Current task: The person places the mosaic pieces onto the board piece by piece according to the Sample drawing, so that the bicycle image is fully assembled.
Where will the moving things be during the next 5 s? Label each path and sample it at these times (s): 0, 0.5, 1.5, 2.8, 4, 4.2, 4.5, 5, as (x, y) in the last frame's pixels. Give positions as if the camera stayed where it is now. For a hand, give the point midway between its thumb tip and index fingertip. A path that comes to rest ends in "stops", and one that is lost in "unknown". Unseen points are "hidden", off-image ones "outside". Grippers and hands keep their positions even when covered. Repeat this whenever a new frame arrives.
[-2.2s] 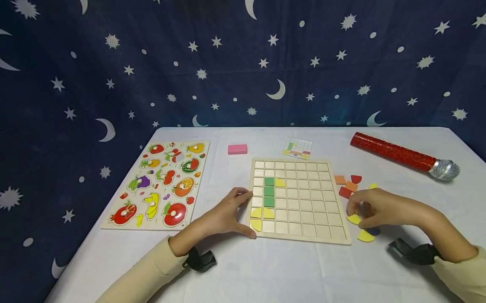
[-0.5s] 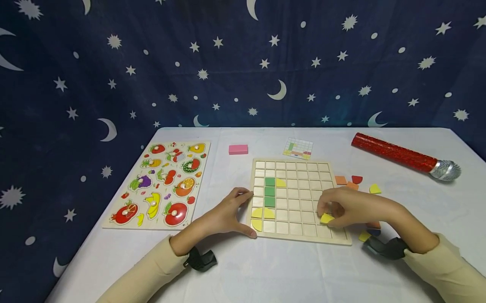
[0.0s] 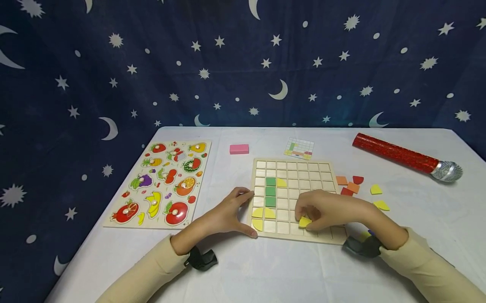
yellow quarter-circle mosaic piece: (305, 222) (287, 226) (269, 225) stops
right hand: (306, 228) (288, 233) (270, 228) (303, 217) (342, 184) (342, 183) (343, 183) (346, 186)

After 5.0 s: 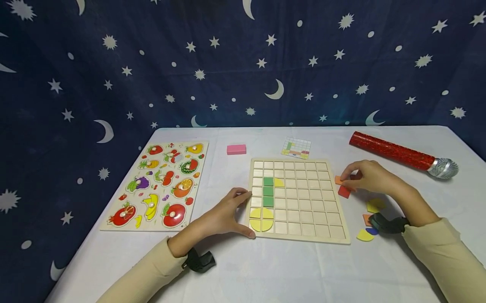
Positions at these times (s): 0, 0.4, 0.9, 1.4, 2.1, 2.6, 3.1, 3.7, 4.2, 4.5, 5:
orange square mosaic piece: (339, 180) (340, 180) (342, 179) (332, 181) (308, 198) (295, 213) (286, 216) (280, 215) stops
right hand: (344, 184) (344, 183) (344, 182) (334, 184) (310, 202) (295, 217) (287, 220) (282, 218) (283, 215) (291, 212) (310, 205)

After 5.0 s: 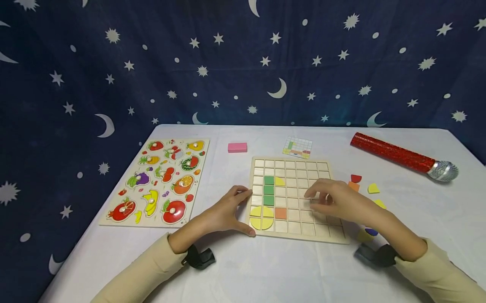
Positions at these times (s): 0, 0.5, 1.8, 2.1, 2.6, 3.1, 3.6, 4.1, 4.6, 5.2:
orange square mosaic piece: (354, 187) hidden (352, 187) (354, 186) (350, 184) (341, 188) (326, 199) (314, 212) (303, 216) (294, 214)
right hand: (311, 205) (332, 193) (353, 190) (355, 189) (354, 187) (342, 191) (327, 203) (315, 215) (303, 220) (295, 219)

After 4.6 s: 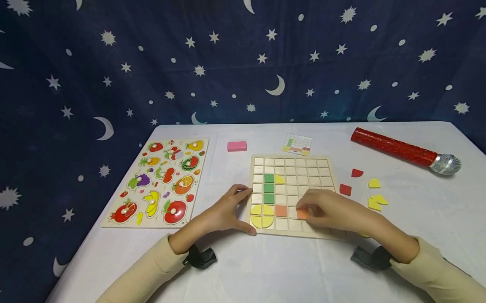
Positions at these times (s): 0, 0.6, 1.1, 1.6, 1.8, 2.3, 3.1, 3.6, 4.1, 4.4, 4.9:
orange square mosaic piece: (372, 216) (372, 216) (372, 216) (372, 216) (372, 216) (372, 216) (372, 216) (370, 216) (366, 208) (363, 205) (354, 201)
right hand: (303, 218) (295, 216) (294, 216) (300, 216) (305, 216) (329, 208) (365, 218) (371, 221) (366, 213) (361, 210) (353, 206)

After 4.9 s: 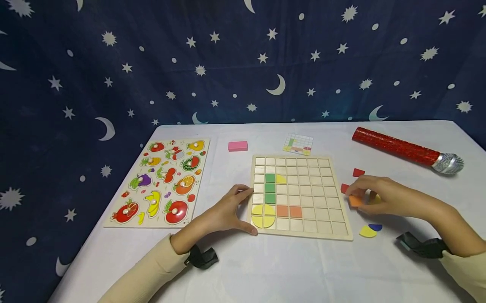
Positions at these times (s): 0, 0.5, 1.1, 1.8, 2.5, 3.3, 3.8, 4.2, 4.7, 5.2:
orange square mosaic piece: (355, 201) (344, 208) (328, 212) (315, 215) (308, 213) stops
right hand: (354, 206) (341, 215) (326, 219) (317, 218) (312, 216) (315, 216) (330, 204) (346, 188) (357, 179) (356, 175)

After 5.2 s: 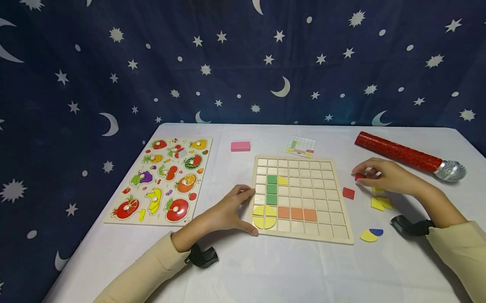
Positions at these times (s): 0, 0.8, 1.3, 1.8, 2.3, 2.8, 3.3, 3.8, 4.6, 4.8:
red quarter-circle mosaic piece: (359, 176) (352, 180) (353, 181) (352, 180) (350, 181) (345, 187) (335, 196) (328, 204) stops
right hand: (358, 179) (352, 182) (352, 185) (350, 182) (349, 184) (343, 189) (334, 202) (325, 212) stops

